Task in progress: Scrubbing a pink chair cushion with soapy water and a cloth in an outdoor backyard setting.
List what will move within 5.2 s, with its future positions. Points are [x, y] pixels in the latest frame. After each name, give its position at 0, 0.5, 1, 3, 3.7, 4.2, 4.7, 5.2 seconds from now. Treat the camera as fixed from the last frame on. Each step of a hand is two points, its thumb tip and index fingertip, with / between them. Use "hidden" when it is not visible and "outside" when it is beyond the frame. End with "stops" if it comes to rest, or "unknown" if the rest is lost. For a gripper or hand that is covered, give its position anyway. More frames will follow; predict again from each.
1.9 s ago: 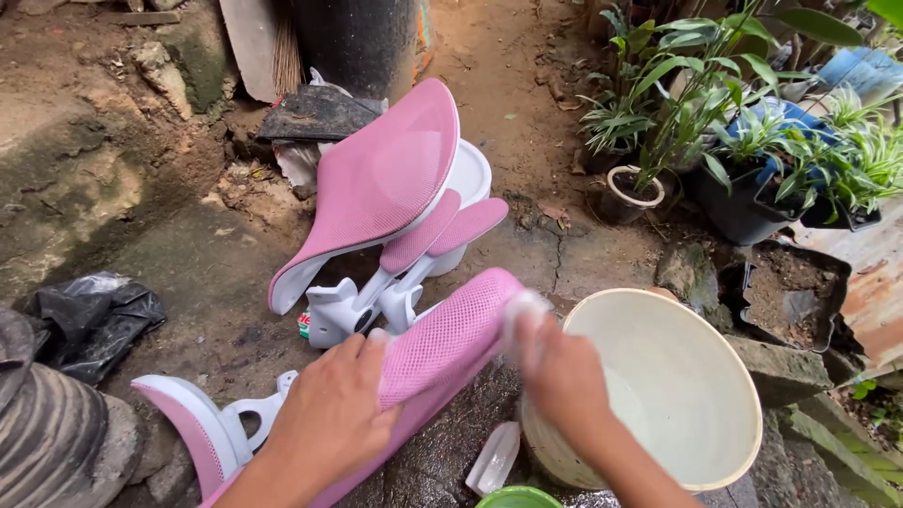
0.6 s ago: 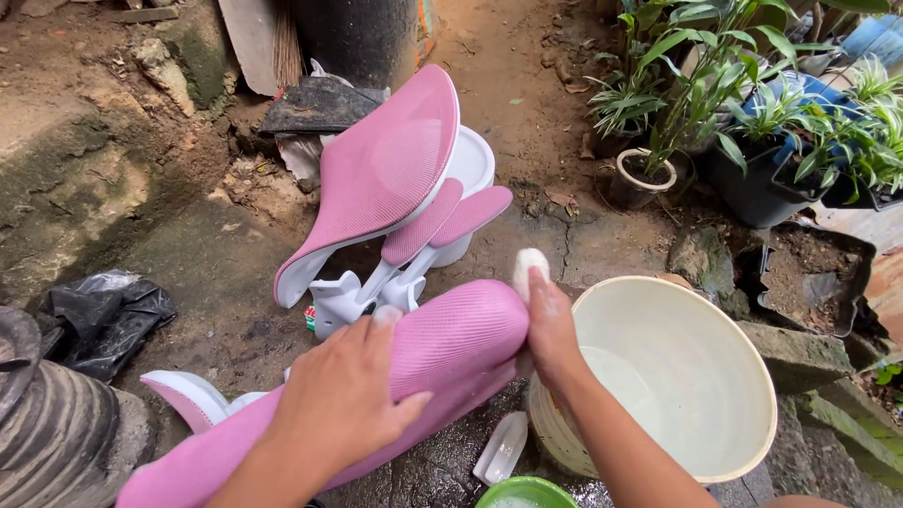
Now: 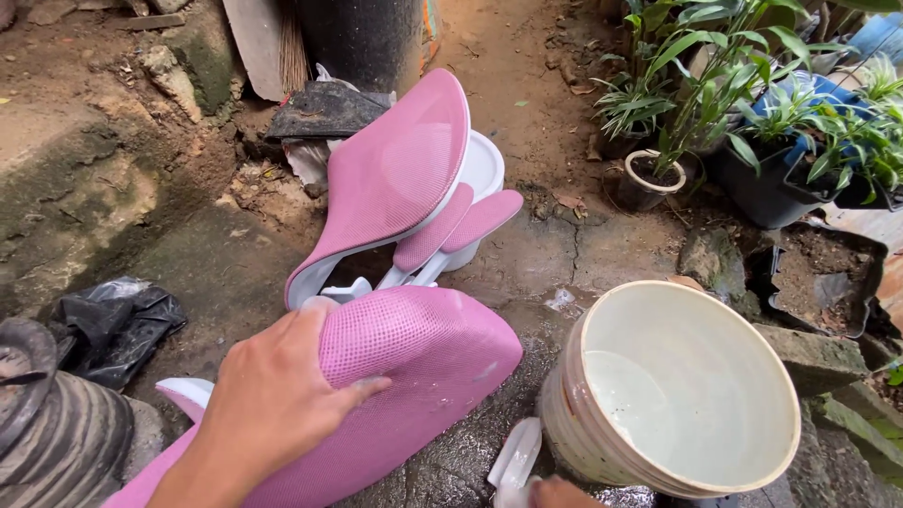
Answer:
pink mesh seat cushion: [353, 416] [374, 369] [321, 343] [398, 418] [387, 426] [397, 424] [385, 427] [385, 439]
white soapy scrubbing cloth: [514, 497] [517, 465] [520, 434] [540, 426] [477, 302] [565, 294] [518, 288] [473, 300]
left hand: [390, 383]/[334, 308] [376, 375]/[329, 313] [199, 417]/[136, 337] [344, 477]/[311, 411] [338, 483]/[310, 407] [343, 486]/[312, 410] [344, 474]/[311, 406] [356, 488]/[308, 436]
right hand: [528, 487]/[533, 487] [519, 356]/[484, 356] [571, 257]/[553, 256] [565, 468]/[579, 452] [454, 319]/[483, 329] [553, 301]/[577, 322] [510, 303]/[532, 325] [472, 318]/[482, 326]

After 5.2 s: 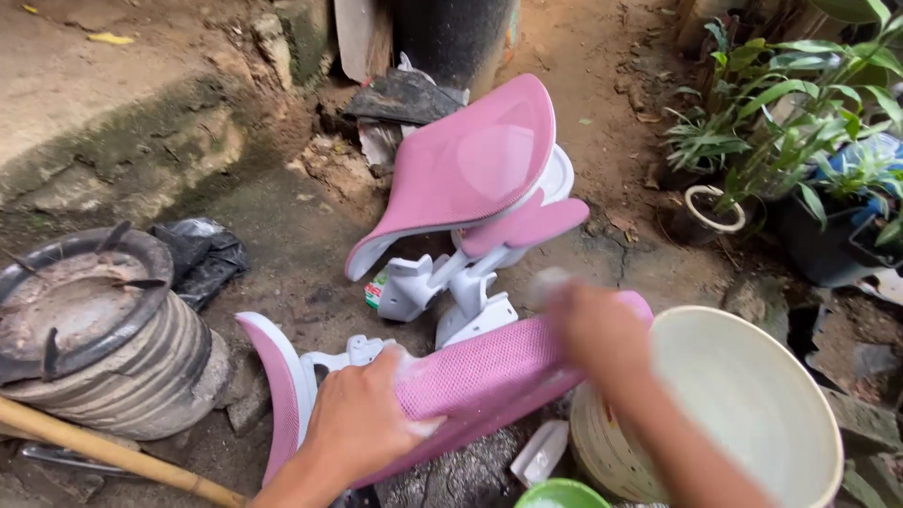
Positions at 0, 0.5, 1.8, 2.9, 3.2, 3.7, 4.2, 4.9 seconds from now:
pink mesh seat cushion: [473, 388] [477, 385] [484, 372] [481, 382] [498, 361] [490, 352] [484, 380] [478, 361]
white soapy scrubbing cloth: [550, 289] [492, 322] [603, 292] [613, 310] [468, 376] [453, 384] [593, 258] [420, 362]
left hand: [445, 423]/[405, 372] [433, 412]/[398, 365] [436, 408]/[400, 353] [437, 406]/[403, 356] [435, 392]/[405, 345] [434, 384]/[403, 344] [444, 421]/[404, 360] [394, 427]/[377, 372]
right hand: [558, 301]/[559, 313] [492, 353]/[513, 344] [603, 296]/[608, 317] [607, 314]/[608, 326] [476, 363]/[488, 341] [443, 389]/[451, 368] [604, 261]/[611, 269] [420, 389]/[439, 387]

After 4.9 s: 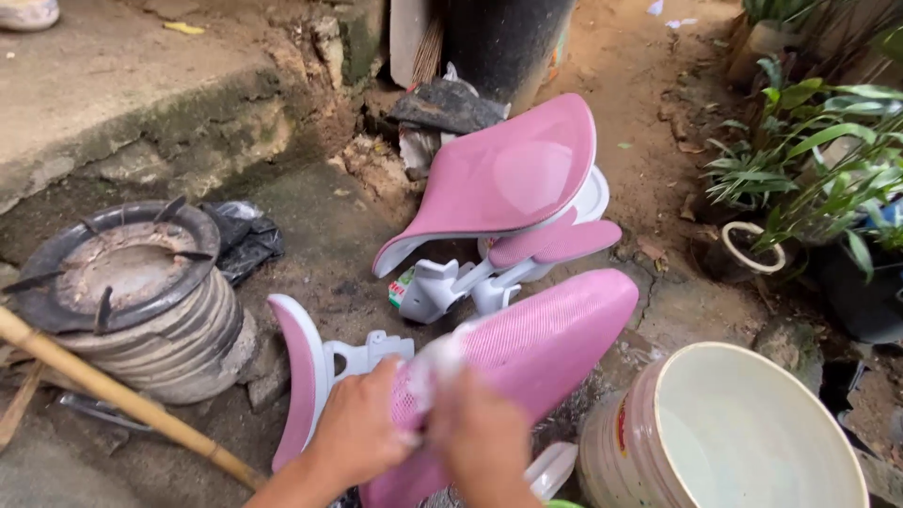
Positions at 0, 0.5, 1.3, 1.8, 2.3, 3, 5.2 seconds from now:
pink mesh seat cushion: [501, 367] [503, 369] [493, 385] [510, 391] [524, 392] [557, 357] [438, 418]
white soapy scrubbing cloth: [443, 361] [445, 388] [567, 300] [657, 311] outside [561, 447] hidden
left hand: [413, 421]/[401, 366] [428, 420]/[411, 364] [441, 425]/[424, 370] [436, 440]/[431, 369] [514, 400]/[484, 338] [578, 335]/[563, 281] [392, 478]/[400, 385]
right hand: [442, 388]/[460, 388] [433, 410]/[453, 422] [563, 301]/[571, 328] [638, 316]/[647, 337] outside [551, 417]/[541, 424] [557, 409]/[559, 365]

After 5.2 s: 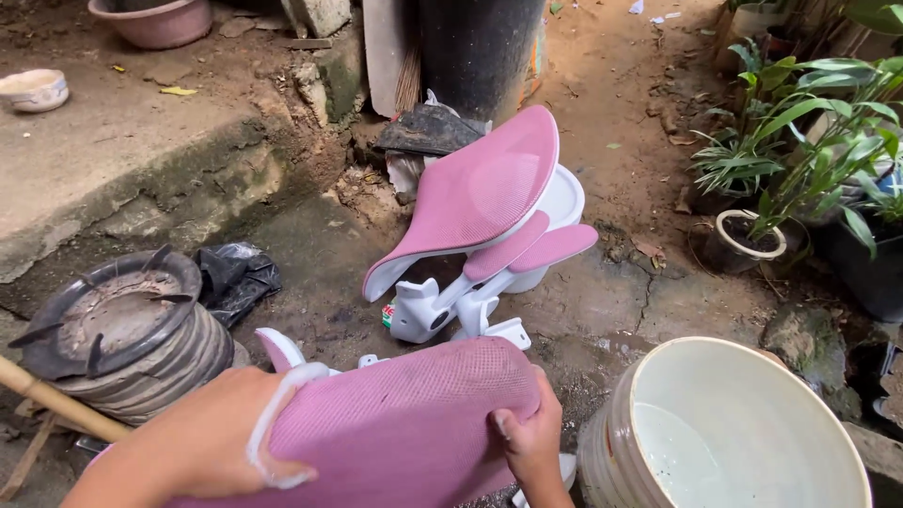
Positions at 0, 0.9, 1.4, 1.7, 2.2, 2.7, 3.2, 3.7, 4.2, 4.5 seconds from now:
pink mesh seat cushion: [374, 430] [384, 433] [390, 432] [409, 444] [400, 447] [410, 453] [409, 430] [414, 448] [417, 440] [406, 446]
white soapy scrubbing cloth: hidden hidden [433, 356] [506, 329] [426, 350] [424, 351] [474, 357] [550, 323] [542, 331] [422, 360]
left hand: [312, 490]/[329, 400] [355, 450]/[360, 364] [381, 425]/[380, 357] [403, 444]/[404, 369] [404, 425]/[396, 380] [413, 435]/[390, 396] [413, 419]/[386, 378] [424, 447]/[399, 394] [424, 428]/[395, 378] [420, 410]/[396, 381]

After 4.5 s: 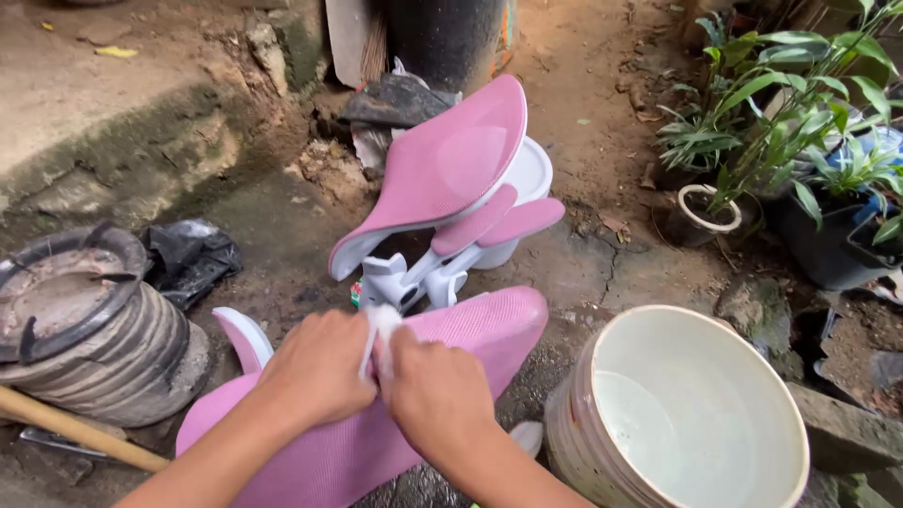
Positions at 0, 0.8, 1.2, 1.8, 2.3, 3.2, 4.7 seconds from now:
pink mesh seat cushion: [370, 416] [367, 392] [347, 397] [335, 419] [326, 417] [324, 420] [337, 422]
white soapy scrubbing cloth: [385, 332] [515, 287] [298, 355] [439, 305] [380, 333] [355, 315] [433, 320]
left hand: [383, 381]/[359, 353] [317, 422]/[309, 343] [266, 440]/[268, 376] [287, 441]/[268, 381] [286, 421]/[261, 364] [295, 407]/[278, 355] [291, 432]/[259, 363]
right hand: [409, 340]/[428, 344] [512, 292]/[526, 309] [332, 367]/[360, 370] [435, 328]/[457, 331] [382, 346]/[412, 350] [357, 353]/[376, 343] [431, 329]/[458, 338]

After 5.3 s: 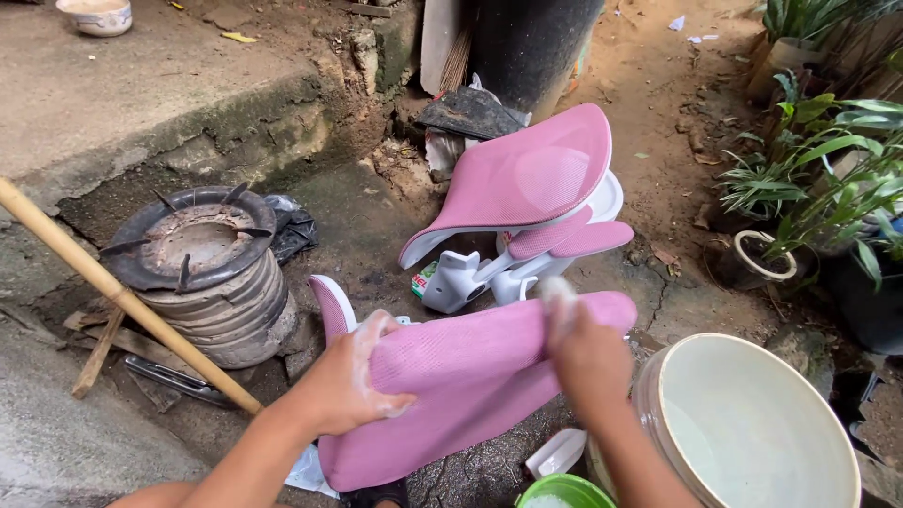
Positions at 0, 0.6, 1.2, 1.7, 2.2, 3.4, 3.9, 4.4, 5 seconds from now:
pink mesh seat cushion: [459, 388] [458, 387] [474, 383] [489, 391] [486, 374] [481, 336] [487, 340] [489, 345] [498, 339]
white soapy scrubbing cloth: [556, 301] [567, 311] [616, 302] [595, 304] [524, 338] [526, 470] hidden hidden [634, 298]
left hand: [412, 404]/[403, 336] [421, 386]/[407, 323] [421, 400]/[416, 347] [413, 406]/[416, 361] [425, 385]/[423, 298] [435, 334]/[431, 276] [469, 327]/[443, 270] [483, 336]/[449, 280] [497, 338]/[493, 274]
right hand: [553, 303]/[569, 324] [551, 316]/[566, 334] [607, 304]/[616, 322] [593, 322]/[605, 344] [526, 345]/[541, 358] [532, 467]/[526, 474] unknown

